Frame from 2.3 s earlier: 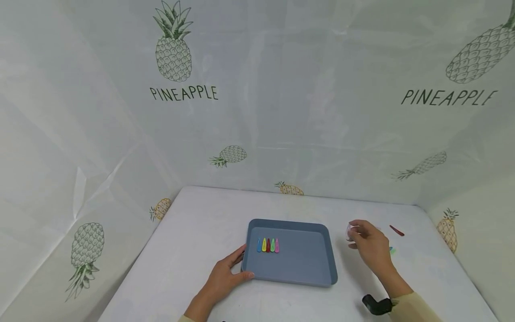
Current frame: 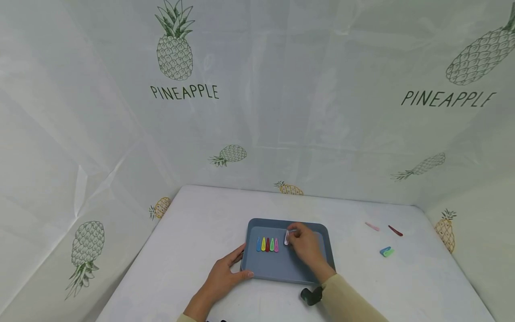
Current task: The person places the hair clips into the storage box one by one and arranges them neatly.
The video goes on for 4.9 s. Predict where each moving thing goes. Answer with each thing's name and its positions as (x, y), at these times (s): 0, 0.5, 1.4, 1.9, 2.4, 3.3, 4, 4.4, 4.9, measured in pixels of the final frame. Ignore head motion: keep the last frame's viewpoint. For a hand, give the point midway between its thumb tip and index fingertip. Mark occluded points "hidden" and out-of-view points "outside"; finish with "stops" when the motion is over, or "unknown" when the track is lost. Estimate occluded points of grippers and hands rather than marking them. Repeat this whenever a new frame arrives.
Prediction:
right hand: (290, 237) (286, 240) (283, 244) (283, 246) (282, 245) (286, 238) (330, 228) (371, 233) (397, 248)

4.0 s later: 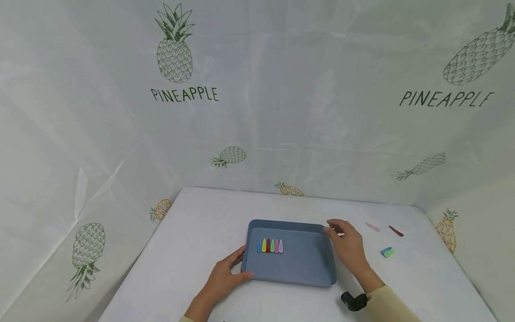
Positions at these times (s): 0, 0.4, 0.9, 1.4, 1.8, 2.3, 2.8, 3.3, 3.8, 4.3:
light green hair clip: (389, 253) (389, 253) (389, 253) (389, 253) (393, 252) (393, 250) (392, 250) (394, 250) (389, 248) (380, 241)
right hand: (330, 228) (371, 234) (397, 248) (399, 251) (401, 253) (399, 251) (400, 252) (400, 253) (399, 248) (387, 242)

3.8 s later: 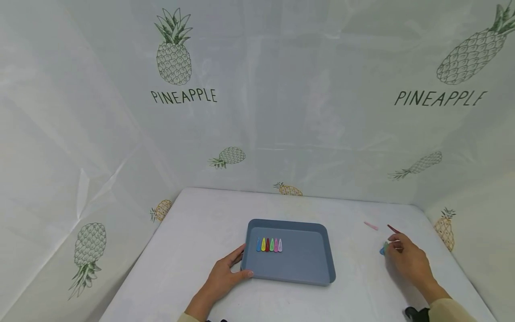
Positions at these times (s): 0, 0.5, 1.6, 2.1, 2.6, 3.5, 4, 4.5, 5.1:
light green hair clip: (386, 246) (377, 239) (337, 229) (315, 230) (301, 232) (287, 241) (285, 244) stops
right hand: (396, 247) (385, 240) (343, 225) (321, 227) (304, 230) (290, 241) (287, 245) stops

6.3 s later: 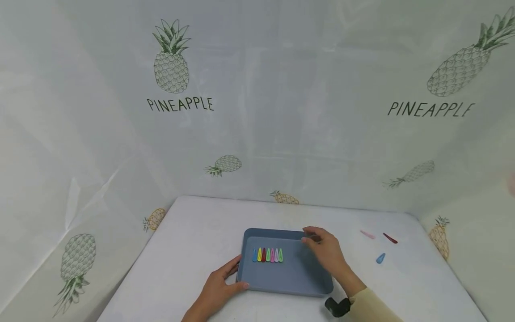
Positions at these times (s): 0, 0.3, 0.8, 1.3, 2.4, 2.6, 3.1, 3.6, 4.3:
right hand: (306, 238) (334, 236) (375, 242) (391, 252) (389, 256) (391, 257) (389, 259) (388, 259) (385, 256)

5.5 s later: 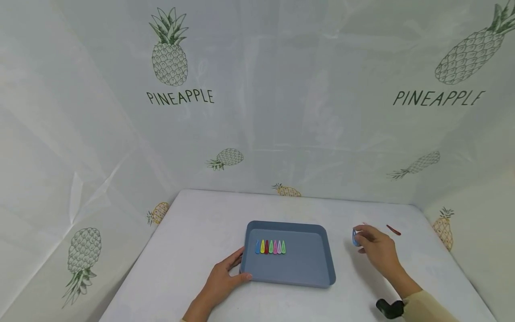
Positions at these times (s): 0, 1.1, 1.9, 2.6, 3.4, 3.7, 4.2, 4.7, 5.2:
blue hair clip: (355, 238) (336, 233) (313, 231) (299, 237) (291, 244) (290, 246) stops
right hand: (361, 237) (341, 231) (317, 228) (302, 236) (293, 242) (292, 244) stops

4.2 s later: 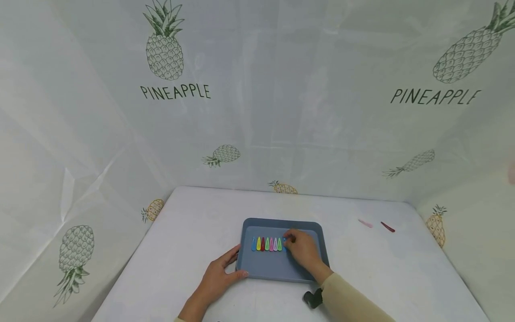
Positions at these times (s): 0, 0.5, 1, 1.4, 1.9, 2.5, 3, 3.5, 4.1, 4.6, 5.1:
right hand: (286, 244) (285, 245) (285, 244) (286, 243) (286, 239) (298, 225) (335, 209) (368, 210) (372, 220) stops

